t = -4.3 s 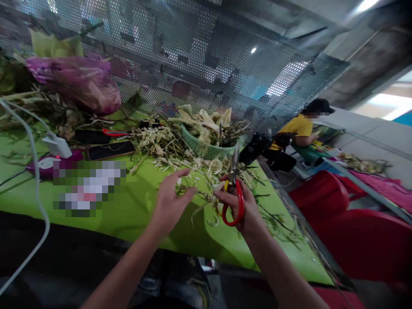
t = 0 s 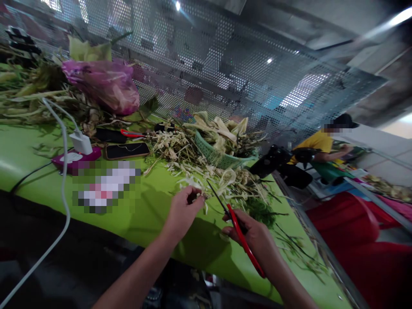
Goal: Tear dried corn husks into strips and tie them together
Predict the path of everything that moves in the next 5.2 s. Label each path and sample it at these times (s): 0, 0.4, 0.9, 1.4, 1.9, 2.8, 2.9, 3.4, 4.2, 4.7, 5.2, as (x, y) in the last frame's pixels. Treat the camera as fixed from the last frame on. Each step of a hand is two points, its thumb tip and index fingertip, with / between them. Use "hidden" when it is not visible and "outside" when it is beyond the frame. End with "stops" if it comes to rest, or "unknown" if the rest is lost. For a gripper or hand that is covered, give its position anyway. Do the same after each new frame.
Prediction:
red and yellow scissors: (236, 227) (247, 225) (227, 209) (249, 224) stops
small knotted bunch of husk strips: (202, 195) (196, 191) (205, 196) (207, 200) (209, 208) (214, 210) (213, 210) (211, 208) (210, 210) (208, 210) (206, 211)
left hand: (204, 197)/(204, 198) (196, 187)/(196, 186) (205, 194)/(201, 193) (209, 201)/(206, 199) (209, 210)/(206, 210) (212, 215)/(210, 216) (211, 213)/(209, 215) (209, 209)/(205, 210) (208, 208)/(204, 209) (207, 210)/(204, 210) (212, 208)/(208, 207)
right hand: (222, 225)/(225, 221) (240, 227)/(237, 213) (223, 197)/(218, 194) (211, 196)/(211, 196) (214, 206)/(214, 209) (225, 211)/(224, 210) (226, 211)/(224, 210) (223, 210)/(222, 212) (221, 214)/(223, 215) (212, 213)/(212, 210) (214, 212)/(212, 208)

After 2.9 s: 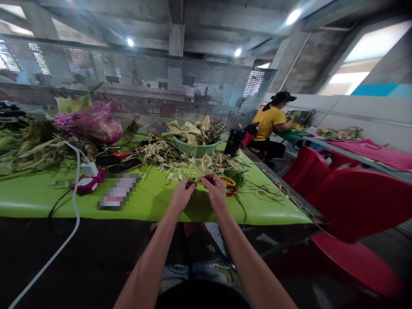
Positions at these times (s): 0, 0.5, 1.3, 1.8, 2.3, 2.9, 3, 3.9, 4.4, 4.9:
left hand: (196, 185)/(195, 187) (194, 182)/(192, 185) (193, 182)/(191, 185) (193, 183)/(191, 184) (194, 179)/(193, 181) (192, 179)/(190, 182) (193, 179)/(191, 183) (190, 180)/(188, 181) (193, 181)/(191, 183) (193, 184)/(194, 184)
right hand: (203, 178)/(204, 180) (201, 178)/(203, 181) (199, 180)/(202, 181) (195, 182)/(195, 182) (196, 181)/(195, 180) (197, 181)/(196, 181) (197, 180)/(197, 182) (194, 182)/(194, 182) (195, 179)/(196, 180) (196, 180)/(196, 180)

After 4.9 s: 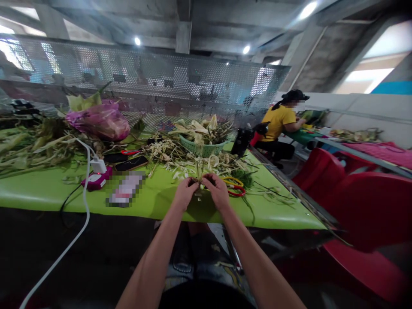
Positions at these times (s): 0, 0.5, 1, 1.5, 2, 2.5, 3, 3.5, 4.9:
red and yellow scissors: (233, 186) (233, 186) (233, 186) (233, 186) (233, 186) (233, 186) (233, 186) (233, 186) (221, 183)
left hand: (200, 184)/(200, 183) (200, 184)/(200, 185) (196, 180)/(194, 181) (199, 182)/(198, 182) (200, 180)/(197, 182) (193, 176)/(190, 175) (195, 177)/(191, 177) (191, 175)/(184, 168) (196, 177)/(195, 180)
right hand: (203, 179)/(202, 179) (202, 179)/(203, 181) (198, 182)/(199, 185) (203, 179)/(205, 183) (200, 181)/(202, 184) (208, 176)/(204, 179) (202, 180)/(202, 180) (206, 179)/(207, 178) (230, 186)/(224, 177)

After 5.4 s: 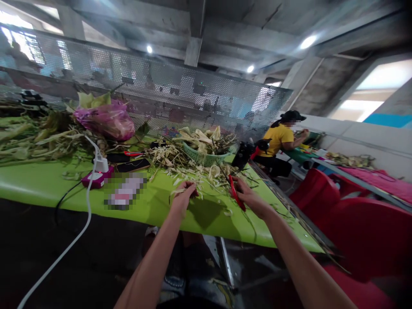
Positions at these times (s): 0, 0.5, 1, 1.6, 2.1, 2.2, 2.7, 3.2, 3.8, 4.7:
red and yellow scissors: (235, 191) (226, 198) (228, 199) (229, 196) (223, 196) (221, 196) (225, 197) stops
small knotted bunch of husk strips: (195, 188) (194, 188) (194, 190) (194, 190) (195, 189) (195, 188) (200, 188) (206, 192) (201, 193) (201, 191)
right hand: (229, 189)/(227, 178) (218, 199)/(212, 191) (217, 199)/(211, 194) (219, 199)/(216, 196) (221, 192)/(216, 188) (216, 188)/(211, 187) (204, 183)/(205, 189) (215, 181)/(218, 186) (205, 193)/(205, 195) (203, 195)/(203, 197)

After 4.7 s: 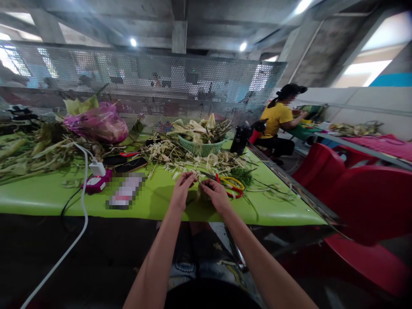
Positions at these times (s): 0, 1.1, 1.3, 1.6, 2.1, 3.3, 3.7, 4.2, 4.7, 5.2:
small knotted bunch of husk strips: (198, 182) (194, 179) (186, 173) (161, 149) hidden hidden hidden hidden hidden hidden
large dried corn husk: hidden hidden hidden hidden hidden hidden (214, 115) (212, 127) (210, 131) (211, 112)
left hand: (195, 176)/(195, 175) (192, 175)/(189, 179) (181, 167)/(178, 171) (166, 145)/(161, 149) (166, 139)/(161, 136) (186, 152)/(189, 147) stops
right hand: (200, 185)/(201, 187) (201, 186)/(199, 186) (203, 184)/(201, 184) (205, 185)/(203, 184) (225, 165)/(220, 164) unknown

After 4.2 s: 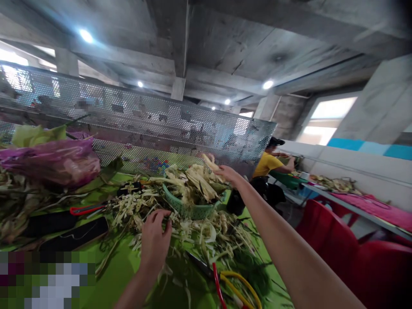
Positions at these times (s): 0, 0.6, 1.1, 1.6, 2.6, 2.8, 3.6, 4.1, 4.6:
large dried corn husk: (205, 178) (202, 184) (205, 166) (178, 226) (176, 242) (171, 245) (196, 244) (173, 242) (173, 246)
left hand: (167, 222)/(171, 214) (167, 222)/(171, 215) (170, 221)/(170, 213) (168, 222)/(169, 221) (176, 260)/(171, 253) (173, 264)/(165, 257) (162, 245)/(153, 233) (187, 288)/(179, 272) (175, 279)/(173, 266)
right hand: (212, 170)/(216, 168) (208, 189)/(206, 188) (217, 173)/(212, 168) (194, 220)/(196, 223) (190, 261)/(184, 257) (181, 277)/(176, 269) (206, 270)/(201, 265) (190, 279)/(186, 271) (188, 278)/(184, 275)

